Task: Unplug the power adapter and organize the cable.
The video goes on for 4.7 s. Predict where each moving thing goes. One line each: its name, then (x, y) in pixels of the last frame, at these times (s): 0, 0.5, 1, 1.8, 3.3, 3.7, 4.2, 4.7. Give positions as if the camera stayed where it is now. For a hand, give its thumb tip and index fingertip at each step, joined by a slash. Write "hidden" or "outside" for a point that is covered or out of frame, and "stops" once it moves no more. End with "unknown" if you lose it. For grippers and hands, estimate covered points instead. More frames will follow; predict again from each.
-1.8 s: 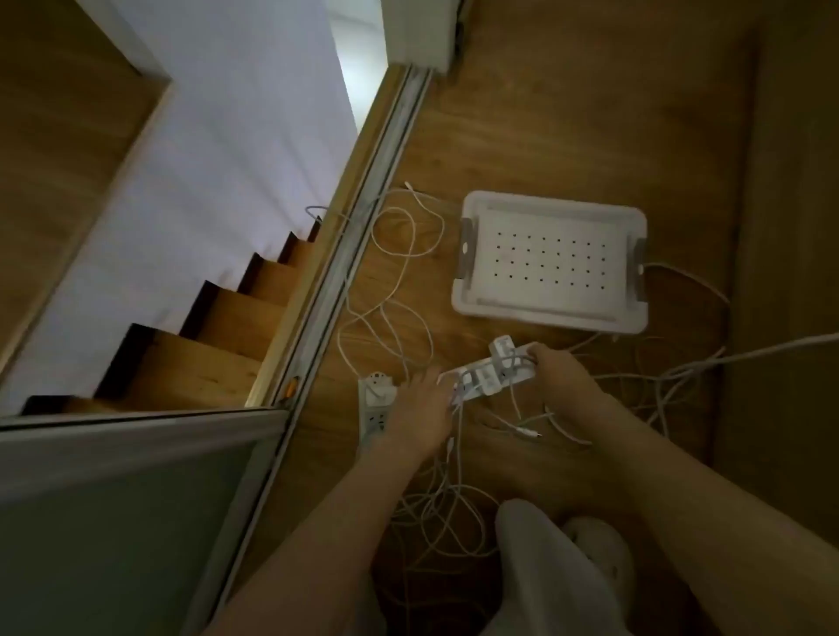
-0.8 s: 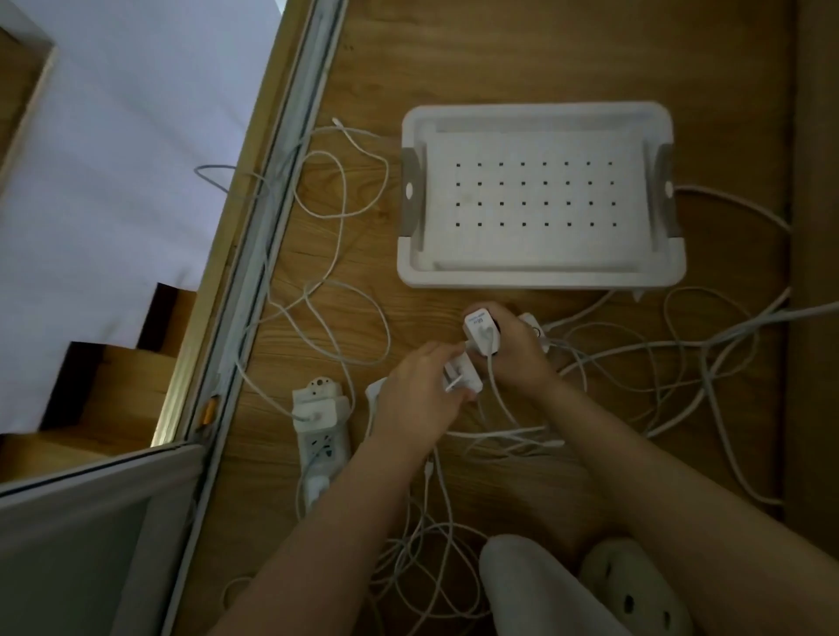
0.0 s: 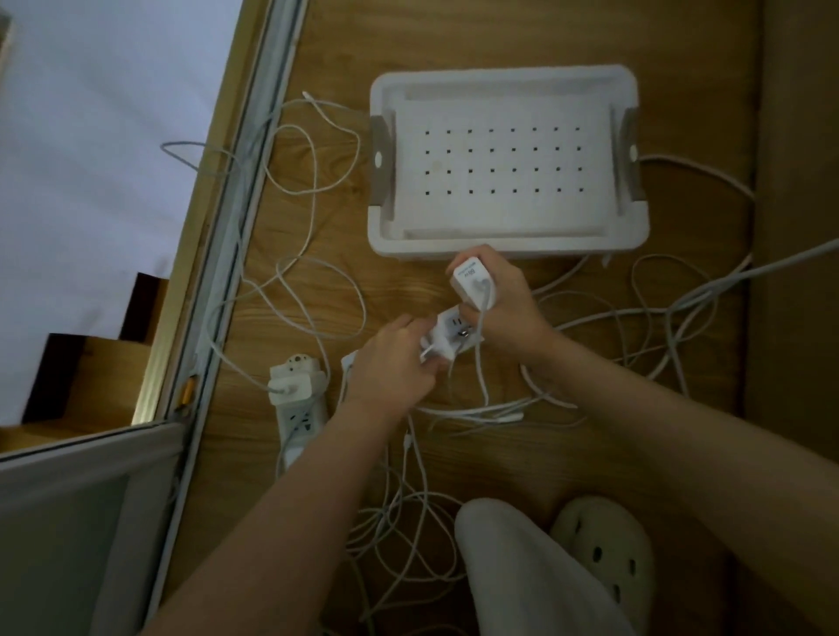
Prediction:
white power adapter with cable: (473, 282) (501, 263) (381, 253) hidden hidden hidden hidden hidden
left hand: (446, 350)/(435, 311) (442, 355)/(433, 311) (291, 215)/(398, 282) unknown
right hand: (463, 308)/(450, 276) (489, 294)/(472, 255) (361, 295)/(273, 164) unknown

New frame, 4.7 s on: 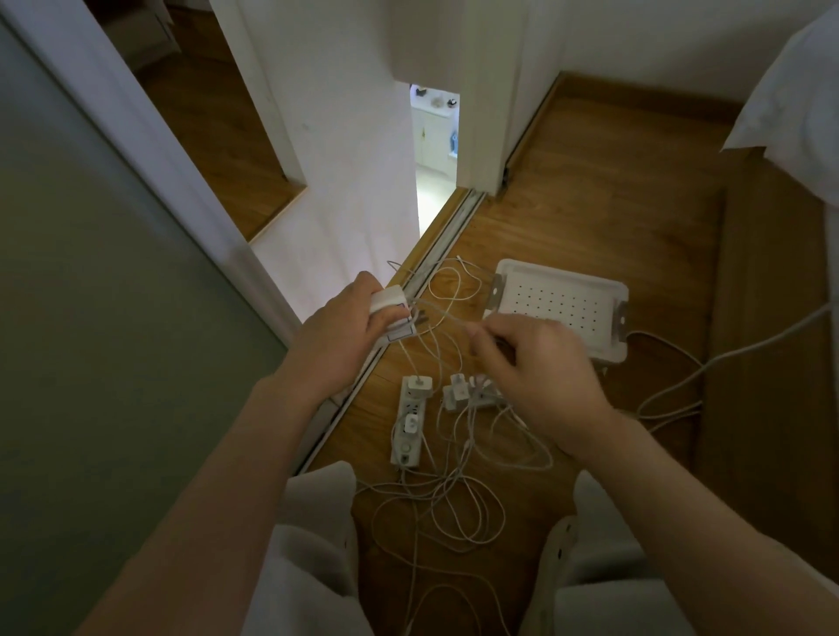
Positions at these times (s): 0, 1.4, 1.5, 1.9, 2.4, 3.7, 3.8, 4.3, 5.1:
white power adapter with cable: (392, 312) (378, 345) (378, 326) (392, 303) (406, 296) (390, 306) (397, 301) (401, 302) (400, 314)
left hand: (404, 301)/(386, 297) (397, 314)/(393, 329) (385, 307)/(378, 312) (386, 280)/(378, 285) (389, 271)/(423, 284) (369, 274)/(374, 291) (376, 282)/(399, 293) (385, 253)/(414, 280) (396, 290)/(385, 286)
right hand: (466, 325)/(471, 358) (452, 335)/(464, 362) (452, 328)/(459, 355) (397, 375)/(379, 361) (415, 381)/(404, 386) (409, 399)/(376, 345) (408, 411)/(375, 351) (421, 361)/(427, 373) (459, 314)/(451, 338)

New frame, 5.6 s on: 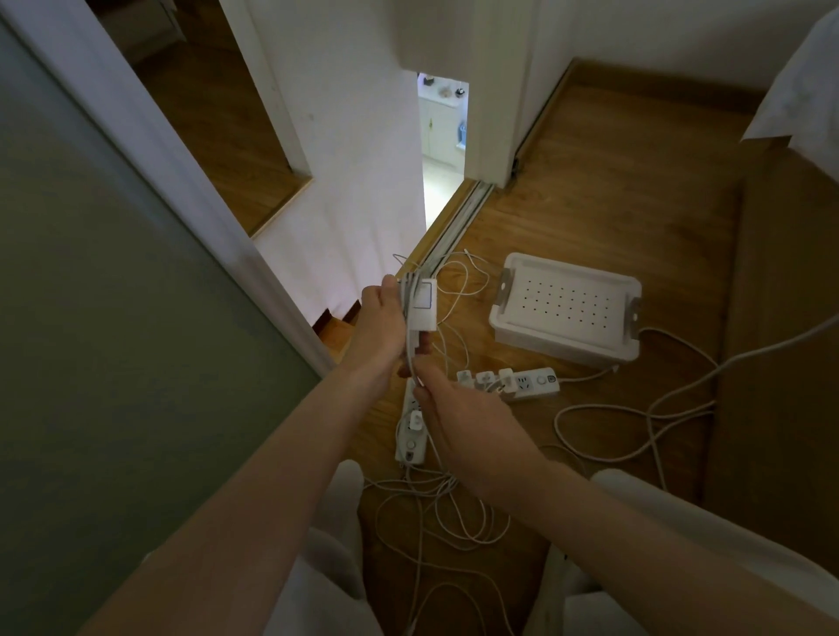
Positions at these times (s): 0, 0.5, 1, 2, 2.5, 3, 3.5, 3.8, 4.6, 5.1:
white power adapter with cable: (419, 304) (417, 302) (431, 342) (444, 303) (399, 284) (412, 302) (445, 341) (444, 347) (458, 349) (459, 349)
left hand: (387, 272)/(397, 288) (396, 258)/(429, 280) (440, 298)/(434, 304) (415, 282)/(452, 292) (375, 287)/(405, 281) (387, 272)/(418, 286) (435, 290)/(436, 318) (442, 293)/(448, 321) (462, 313)/(473, 331) (467, 327)/(476, 317)
right hand: (415, 390)/(395, 365) (456, 361)/(466, 382) (470, 319)/(481, 331) (435, 368)/(436, 377) (431, 373)/(427, 381) (446, 368)/(442, 383) (474, 304)/(440, 338) (453, 338)/(444, 321) (461, 343)/(455, 335) (471, 351)/(466, 334)

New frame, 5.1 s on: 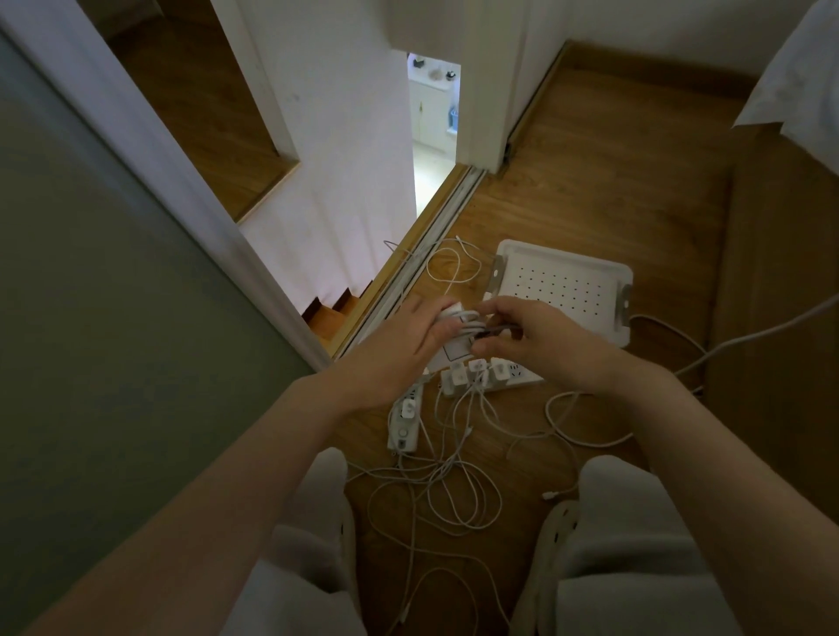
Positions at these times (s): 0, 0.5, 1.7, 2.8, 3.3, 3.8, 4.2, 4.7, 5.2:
white power adapter with cable: (454, 337) (441, 341) (431, 300) (434, 321) (423, 301) (429, 304) (438, 309) (442, 307) (435, 314)
left hand: (462, 314)/(471, 304) (452, 339)/(451, 309) (415, 252)/(436, 293) (436, 271)/(445, 319) (416, 254)/(441, 299) (423, 257)/(449, 294) (430, 262)/(448, 304) (426, 258)/(437, 295) (416, 274)/(426, 292)
right hand: (466, 339)/(460, 321) (507, 320)/(503, 337) (463, 354)/(450, 341) (499, 312)/(475, 318) (517, 311)/(494, 300) (472, 330)/(456, 349) (458, 336)/(435, 334) (427, 349)/(442, 325) (471, 306)/(469, 299)

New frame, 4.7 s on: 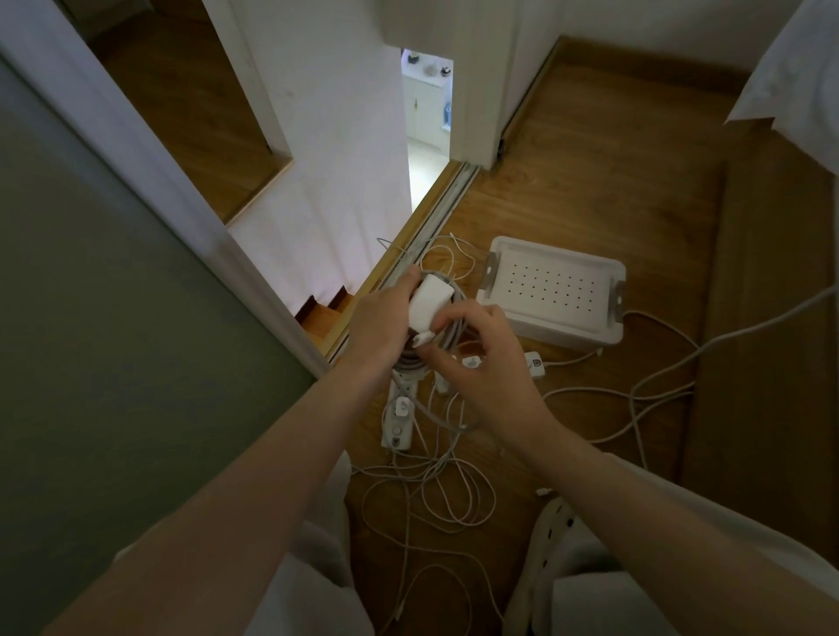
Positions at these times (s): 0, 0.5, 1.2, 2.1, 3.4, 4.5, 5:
white power adapter with cable: (430, 304) (423, 312) (417, 303) (450, 320) (427, 301) (459, 315) (446, 321)
left hand: (415, 255)/(425, 292) (405, 272)/(416, 290) (411, 252)/(423, 288) (434, 279)/(468, 309) (444, 283)/(429, 283) (476, 298)/(473, 306) (478, 304)/(447, 303)
right hand: (415, 347)/(429, 323) (458, 303)/(455, 296) (494, 308)/(476, 326) (473, 335)/(469, 358) (506, 308)/(515, 318) (492, 300)/(475, 296) (497, 302)/(488, 305)

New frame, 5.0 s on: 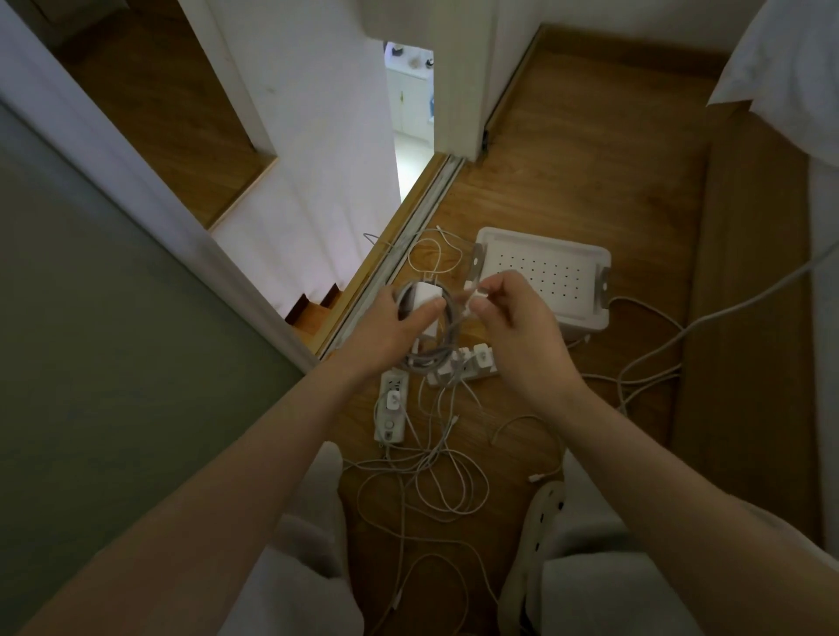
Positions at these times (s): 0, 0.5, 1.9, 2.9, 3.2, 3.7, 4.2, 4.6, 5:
white power adapter with cable: (426, 312) (415, 299) (428, 289) (446, 303) (446, 305) (444, 298) (471, 303) (452, 305) (459, 305)
left hand: (456, 294)/(429, 295) (428, 284)/(404, 270) (439, 274)/(444, 285) (459, 287)/(452, 304) (461, 288)/(451, 305) (462, 282)/(455, 294) (486, 288)/(481, 295) (467, 285)/(461, 296) (452, 268)/(475, 286)
right hand: (474, 291)/(465, 294) (502, 262)/(487, 274) (466, 313)/(446, 315) (457, 314)/(475, 291) (460, 310)/(464, 304) (483, 294)/(482, 295) (522, 308)/(498, 299) (493, 283)/(478, 312) (448, 285)/(472, 269)

